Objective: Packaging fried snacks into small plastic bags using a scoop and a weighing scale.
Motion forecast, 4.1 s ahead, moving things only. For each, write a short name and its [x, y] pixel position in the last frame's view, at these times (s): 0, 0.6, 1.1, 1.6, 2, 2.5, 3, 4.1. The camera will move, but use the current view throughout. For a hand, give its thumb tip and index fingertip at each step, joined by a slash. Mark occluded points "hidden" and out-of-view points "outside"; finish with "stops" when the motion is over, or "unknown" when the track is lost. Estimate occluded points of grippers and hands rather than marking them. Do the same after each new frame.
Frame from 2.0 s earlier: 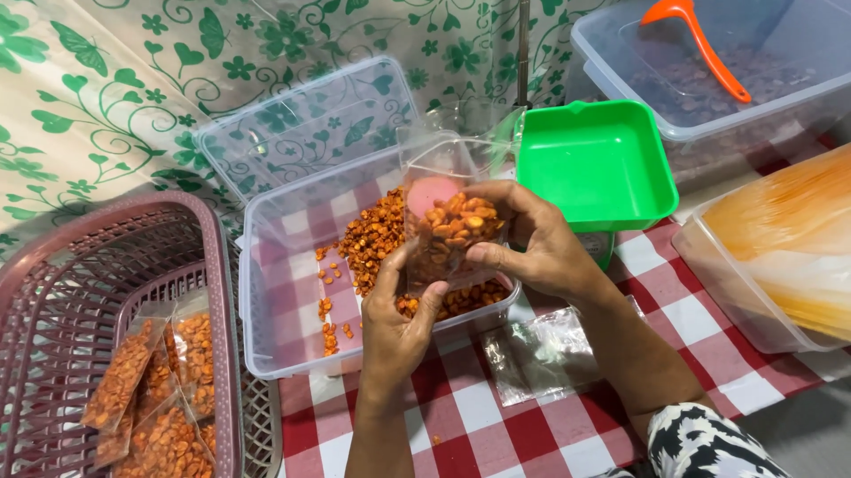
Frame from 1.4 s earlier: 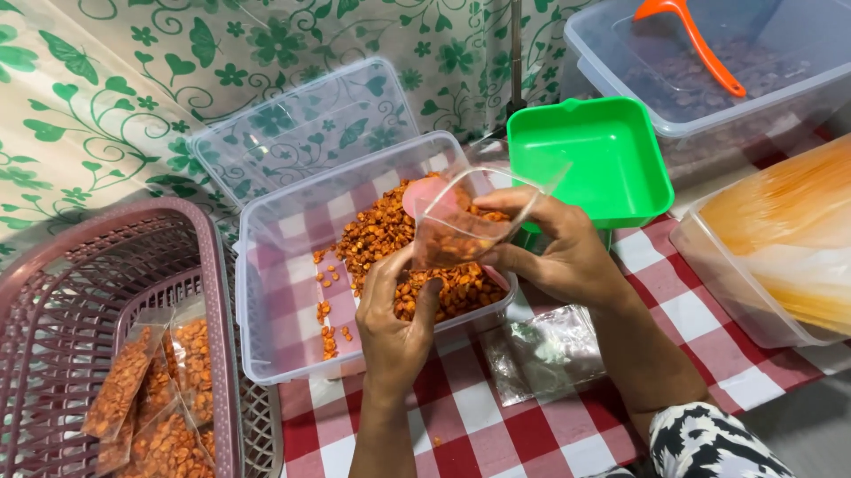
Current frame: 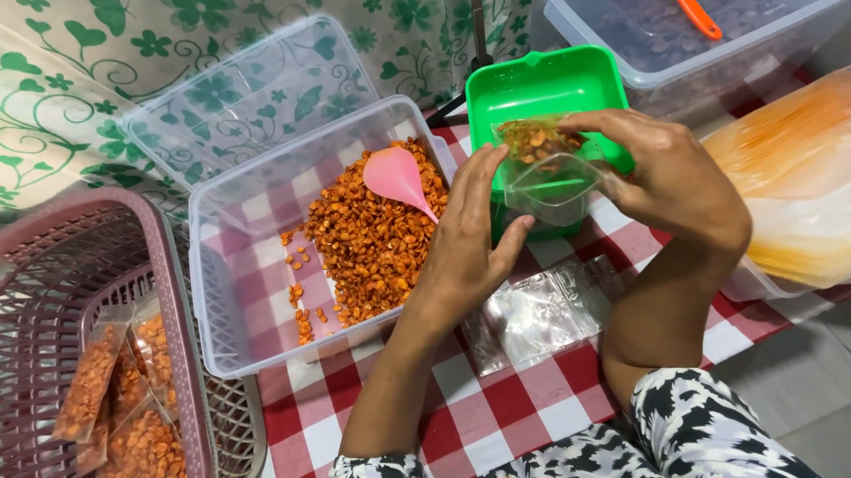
clear plastic bag filled with fried snacks: [545, 159] [545, 159] [526, 151] [565, 93] [597, 113] [453, 232] [443, 311] [427, 331]
left hand: [530, 217]/[506, 148] [455, 256]/[419, 202] [444, 263]/[419, 219] [443, 269]/[418, 224] [442, 274]/[408, 220] [426, 298]/[402, 228] [430, 323]/[424, 251] [419, 294]/[431, 276]
right hand: [580, 173]/[561, 119] [593, 204]/[572, 141] [554, 200]/[533, 139] [616, 60]/[611, 53] [733, 77]/[727, 55] [491, 180]/[476, 139] [440, 241]/[445, 258] [429, 278]/[430, 284]

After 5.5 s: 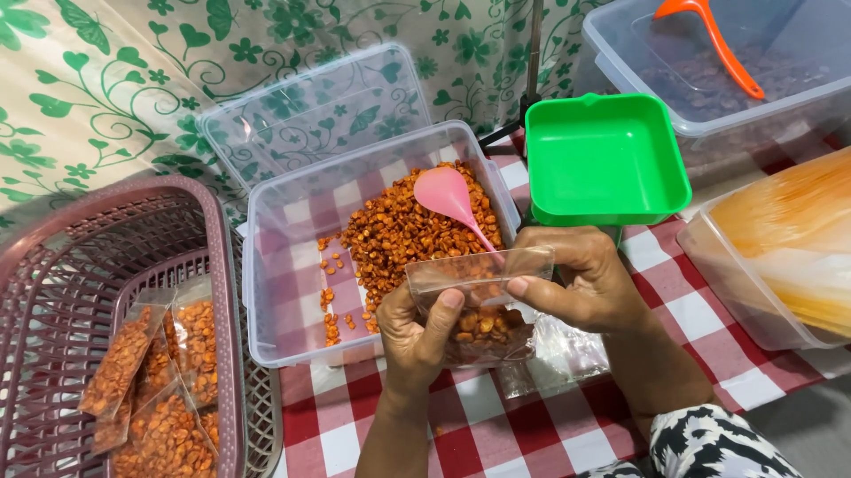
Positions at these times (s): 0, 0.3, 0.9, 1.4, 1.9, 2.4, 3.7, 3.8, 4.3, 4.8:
clear plastic bag filled with fried snacks: [481, 312] [481, 315] [490, 319] [492, 321] [496, 317] [498, 321] [500, 329] [500, 327] [490, 311] [490, 306]
left hand: [458, 289]/[469, 295] [456, 288]/[468, 295] [478, 294]/[480, 288] [469, 298]/[472, 298] [484, 294]/[486, 289] [481, 300]/[489, 302] [487, 301]/[495, 302] [488, 302]/[493, 298] [463, 294]/[473, 285] [462, 279]/[475, 287]
right hand: [503, 283]/[500, 292] [504, 295]/[501, 295] [497, 293]/[505, 302] [496, 292]/[499, 300] [504, 294]/[504, 300] [493, 298]/[501, 308] [486, 303]/[494, 309] [489, 303]/[496, 306] [506, 292]/[512, 290] [507, 277]/[519, 283]

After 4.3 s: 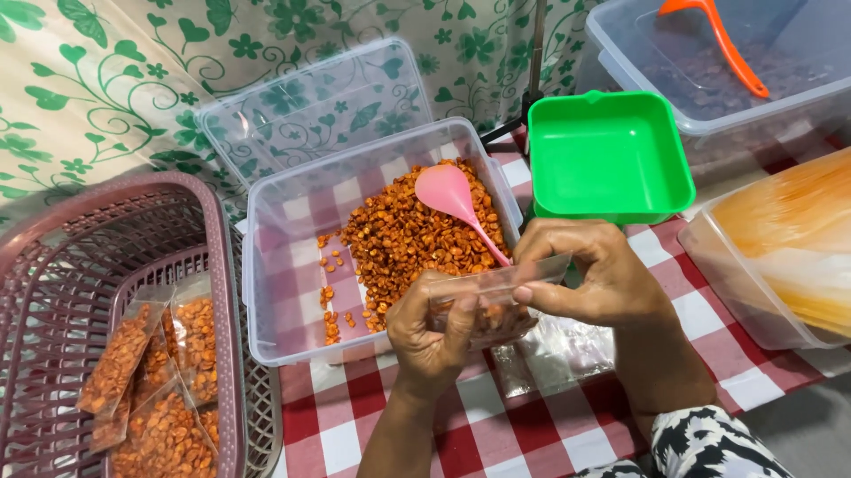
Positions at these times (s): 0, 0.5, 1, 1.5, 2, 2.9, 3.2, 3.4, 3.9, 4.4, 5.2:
clear plastic bag filled with fried snacks: [492, 309] [493, 304] [500, 308] [508, 309] stops
left hand: [466, 292]/[475, 283] [464, 277]/[478, 285] [488, 293]/[492, 287] [491, 295]/[493, 294] [491, 300]/[493, 297] [485, 304]/[495, 300] [485, 305]/[492, 301] [489, 304]/[493, 298] [488, 305]/[490, 303] stops

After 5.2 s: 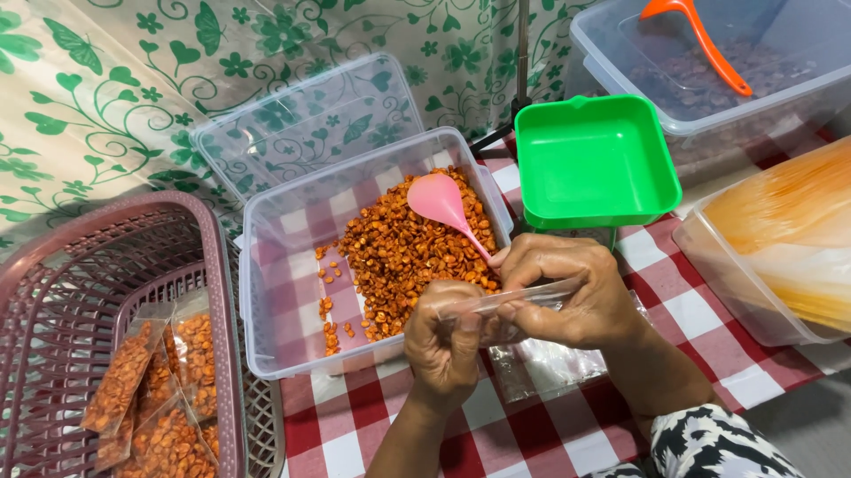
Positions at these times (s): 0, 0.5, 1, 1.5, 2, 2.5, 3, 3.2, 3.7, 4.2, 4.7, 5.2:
clear plastic bag filled with fried snacks: [499, 319] [537, 285] [465, 262] [447, 299] [436, 282] [411, 275] [410, 280] [412, 278] [418, 277] [420, 278] [418, 279] [405, 289]
left hand: [470, 314]/[474, 316] [535, 340]/[502, 260] [432, 300]/[359, 241] [405, 299]/[348, 247] [370, 302]/[321, 235] [390, 289]/[361, 245] [409, 292]/[352, 245] [418, 298]/[373, 250] [422, 297]/[376, 257] [425, 298]/[381, 251] [411, 296]/[366, 246] [376, 296]/[340, 252]
right hand: [498, 309]/[508, 305] [573, 264]/[566, 264] [583, 238]/[578, 213] [524, 281]/[506, 234] [492, 298]/[463, 234] [464, 331]/[438, 236] [462, 323]/[435, 239] [467, 300]/[439, 232] [464, 321]/[437, 232] [469, 289]/[437, 228] [466, 318]/[436, 231] [493, 266]/[462, 242]

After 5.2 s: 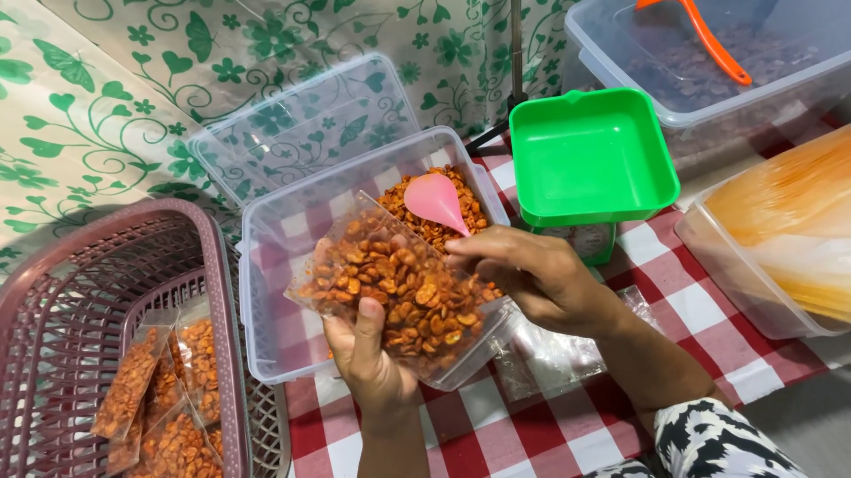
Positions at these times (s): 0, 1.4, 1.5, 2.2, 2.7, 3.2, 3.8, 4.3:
clear plastic bag filled with fried snacks: [399, 292] [488, 232] [488, 236] [437, 241] [427, 238] [428, 247] [316, 318] [130, 433]
left hand: [368, 300]/[333, 257] [446, 302]/[423, 267] [449, 308]/[426, 264] [423, 301]/[402, 256] [416, 295]/[396, 253] [454, 313]/[409, 250] [344, 370]/[292, 322] outside/[106, 429]
right hand: [486, 268]/[453, 245] [500, 247]/[486, 201] [497, 244]/[488, 201] [474, 301]/[454, 236] [465, 297]/[449, 233] [458, 286]/[475, 274] [361, 349]/[339, 289] [216, 440]/[179, 407]

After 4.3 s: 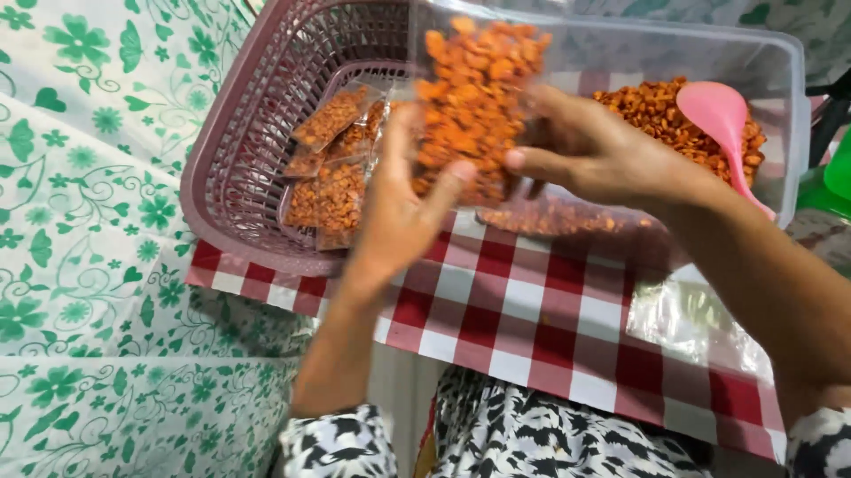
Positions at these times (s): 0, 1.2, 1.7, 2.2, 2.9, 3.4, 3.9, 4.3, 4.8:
clear plastic bag filled with fried snacks: [476, 104] [398, 129] stops
empty clear plastic bag: [691, 325] [691, 325] [691, 325] [691, 325] [691, 325] [691, 325] [745, 334] [793, 315] [773, 261]
left hand: [469, 162]/[430, 100] [512, 95]/[525, 9] [814, 317]/outside [738, 355]/[803, 298] [742, 345]/[783, 291] [749, 332]/[778, 283] [761, 310]/[798, 288] [843, 395]/outside outside
right hand: [507, 161]/[481, 121] [566, 256]/[528, 231] [761, 323]/[742, 300] [728, 313]/[741, 282] [735, 306]/[748, 291] [753, 309]/[765, 297] [801, 325]/[790, 325] outside outside

